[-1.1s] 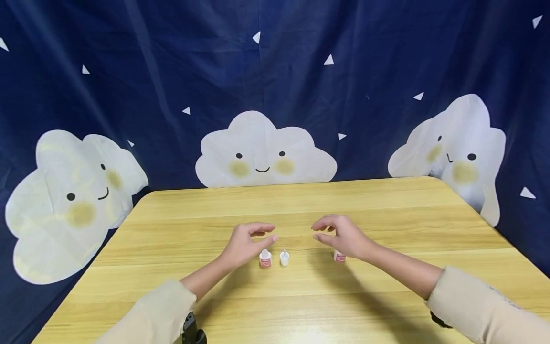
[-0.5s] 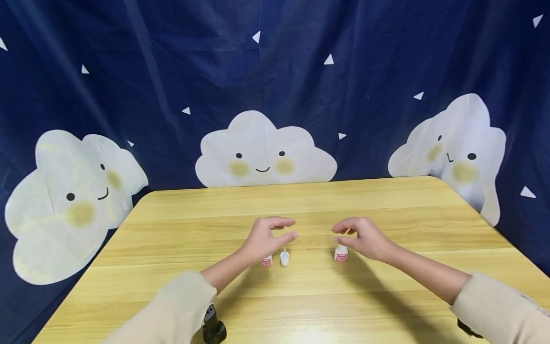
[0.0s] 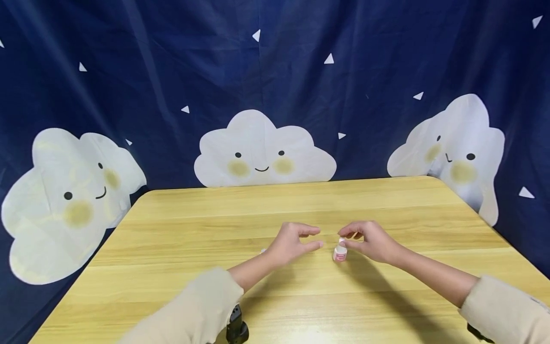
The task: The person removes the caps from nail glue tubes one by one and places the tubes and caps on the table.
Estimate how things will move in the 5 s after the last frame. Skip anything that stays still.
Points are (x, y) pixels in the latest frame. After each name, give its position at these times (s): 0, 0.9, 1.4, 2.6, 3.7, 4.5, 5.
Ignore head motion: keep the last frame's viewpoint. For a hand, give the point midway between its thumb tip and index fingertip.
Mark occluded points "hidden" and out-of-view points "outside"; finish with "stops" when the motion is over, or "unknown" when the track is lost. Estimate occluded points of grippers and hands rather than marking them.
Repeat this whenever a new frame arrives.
left hand: (322, 239) (341, 255) stops

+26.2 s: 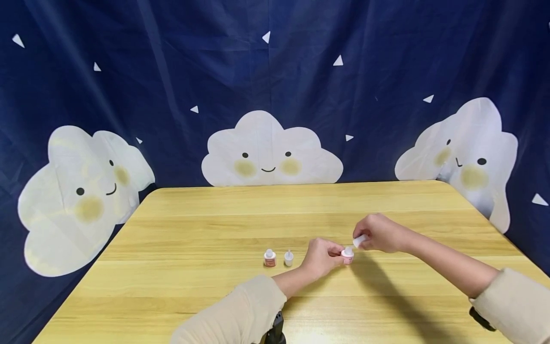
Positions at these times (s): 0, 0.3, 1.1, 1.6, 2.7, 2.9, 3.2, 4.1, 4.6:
white nail glue cap with brush: (359, 241) (364, 244) (370, 247) (371, 249) (365, 254) stops
right hand: (357, 247) (363, 250) (367, 253) (368, 256) (364, 259) stops

